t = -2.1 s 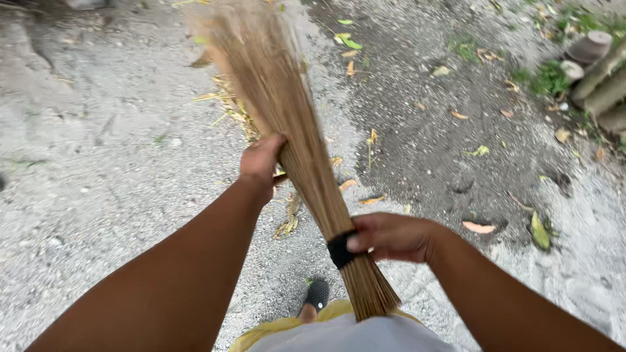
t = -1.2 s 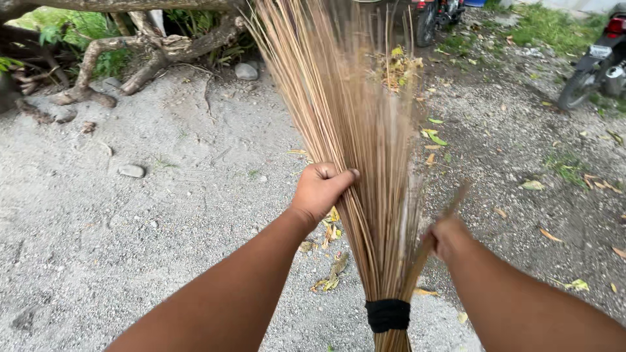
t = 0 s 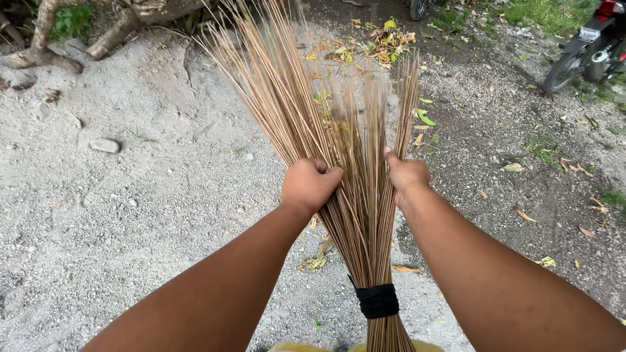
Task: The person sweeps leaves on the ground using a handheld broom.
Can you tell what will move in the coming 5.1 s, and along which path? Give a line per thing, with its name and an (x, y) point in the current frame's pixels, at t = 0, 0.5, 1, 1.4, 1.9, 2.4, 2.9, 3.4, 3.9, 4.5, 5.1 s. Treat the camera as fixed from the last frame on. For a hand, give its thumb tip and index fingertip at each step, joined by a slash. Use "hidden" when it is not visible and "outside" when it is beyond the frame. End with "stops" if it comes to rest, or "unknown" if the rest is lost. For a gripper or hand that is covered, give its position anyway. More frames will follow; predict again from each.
stick broom with black band: (354, 196) (342, 220) (375, 195) (370, 209) (340, 277) (411, 275) (382, 262) (409, 232) (354, 208) (383, 179) (308, 141)
left hand: (336, 172)/(324, 188) (351, 174)/(337, 181) (373, 175)/(361, 175) (362, 189)/(353, 185) (328, 251)/(303, 229) (339, 297)/(319, 270) (345, 271)/(328, 245) (330, 270)/(313, 245) (324, 218)/(312, 201) (289, 193)/(278, 181) (296, 160)/(288, 152)
right hand: (388, 150)/(402, 166) (312, 163)/(295, 140) (374, 147)/(364, 159) (385, 198)/(387, 174) (374, 296)/(353, 288) (434, 264)/(426, 273) (391, 270)/(386, 278) (429, 222)/(421, 233) (362, 213)/(362, 220) (397, 172)/(392, 183) (318, 137)/(317, 146)

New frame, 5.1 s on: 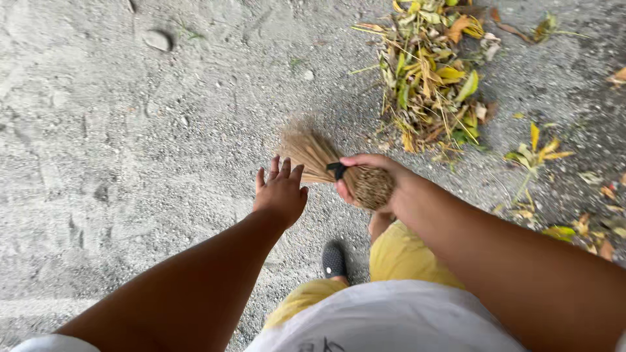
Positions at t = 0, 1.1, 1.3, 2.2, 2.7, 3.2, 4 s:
stick broom with black band: (328, 164) (400, 26) (355, 18) outside outside outside outside
large pile of yellow-green leaves: (432, 78) (432, 78) (432, 78) (432, 78) (432, 78) outside outside
left hand: (304, 189)/(299, 164) (357, 84)/(348, 66) (340, 55)/(329, 38) outside outside outside outside
right hand: (346, 161)/(343, 172) (411, 17)/(402, 37) (372, 1)/(369, 21) outside outside outside outside

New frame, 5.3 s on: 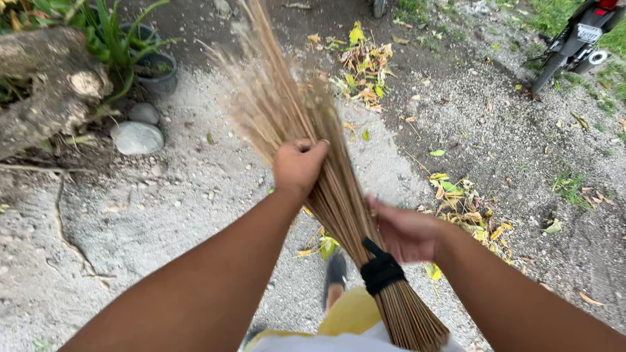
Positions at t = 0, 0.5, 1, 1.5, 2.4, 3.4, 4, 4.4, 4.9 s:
stick broom with black band: (328, 186) (277, 204) (359, 195) (419, 154) (418, 168) (393, 150) (370, 65) (370, 54) (372, 35)
large pile of yellow-green leaves: (468, 210) (468, 210) (468, 210) (468, 210) (449, 141) (460, 76) stops
left hand: (324, 143)/(317, 162) (254, 172)/(228, 160) (293, 195)/(281, 182) (341, 169)/(331, 153) (321, 152)/(320, 133) (323, 122)/(325, 104) (341, 59)/(336, 42) (341, 59)/(333, 42) (335, 31)/(324, 10)
right hand: (373, 196)/(354, 235) (289, 233)/(293, 237) (379, 185)/(378, 191) (417, 152)/(418, 161) (415, 173)/(417, 180) (388, 153)/(390, 164) (376, 64)/(375, 74) (378, 49)/(373, 64) (380, 52)/(382, 18)

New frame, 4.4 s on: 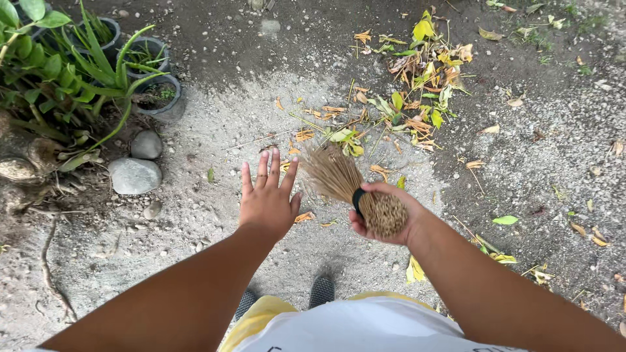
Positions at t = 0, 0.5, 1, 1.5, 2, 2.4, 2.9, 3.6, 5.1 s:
stick broom with black band: (350, 188) (375, 133) (376, 136) (367, 132) (354, 155) (344, 160) (299, 196) (421, 223) (163, 137)
left hand: (299, 192)/(294, 158) (291, 150)/(278, 112) (300, 141)/(291, 101) (296, 138)/(288, 97) (286, 147)/(279, 108) (284, 154)/(278, 117) (264, 191)/(253, 155) (279, 210)/(273, 179) (143, 107)/(145, 84)
right hand: (363, 186)/(355, 201) (382, 169)/(402, 100) (386, 176)/(390, 98) (380, 166)/(380, 92) (369, 184)/(361, 136) (357, 188)/(348, 146) (312, 192)/(301, 205) (437, 223)/(431, 234) (168, 128)/(166, 139)

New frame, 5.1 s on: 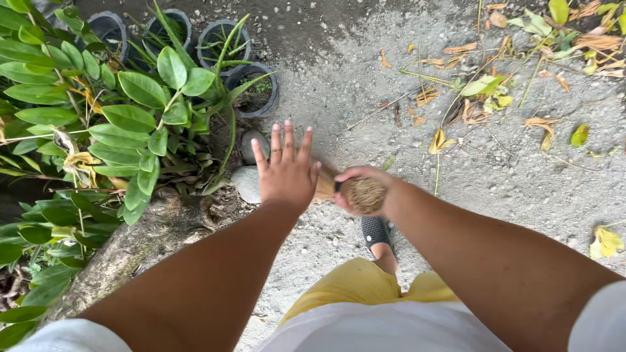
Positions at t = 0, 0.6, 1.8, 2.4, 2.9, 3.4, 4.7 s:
stick broom with black band: (337, 186) (524, 158) outside outside outside outside outside
left hand: (317, 162)/(308, 129) (387, 144)/(382, 108) (507, 23)/outside outside outside outside outside
right hand: (341, 175)/(340, 186) (521, 163)/(517, 169) outside/(533, 15) outside outside outside outside

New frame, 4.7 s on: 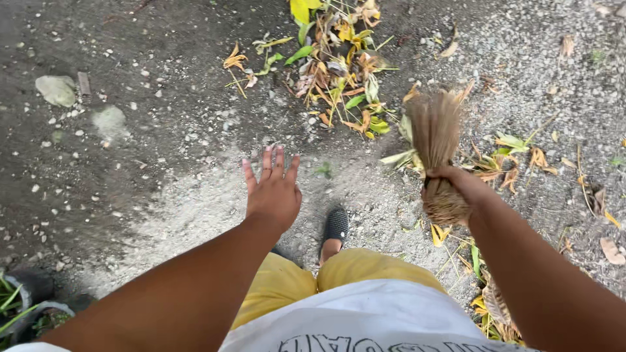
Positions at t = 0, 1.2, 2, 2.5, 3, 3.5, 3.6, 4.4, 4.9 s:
stick broom with black band: (438, 158) (267, 30) (275, 46) outside outside outside outside outside outside
small pile of yellow-orange leaves: (337, 64) (336, 36) (338, 12) (338, 12) (338, 12) outside (531, 11) stops
left hand: (294, 188)/(294, 156) (138, 59)/(134, 32) (202, 4)/outside outside outside outside outside outside outside
right hand: (431, 176)/(430, 180) (292, 16)/(286, 34) (292, 36)/(291, 59) outside outside outside outside outside outside

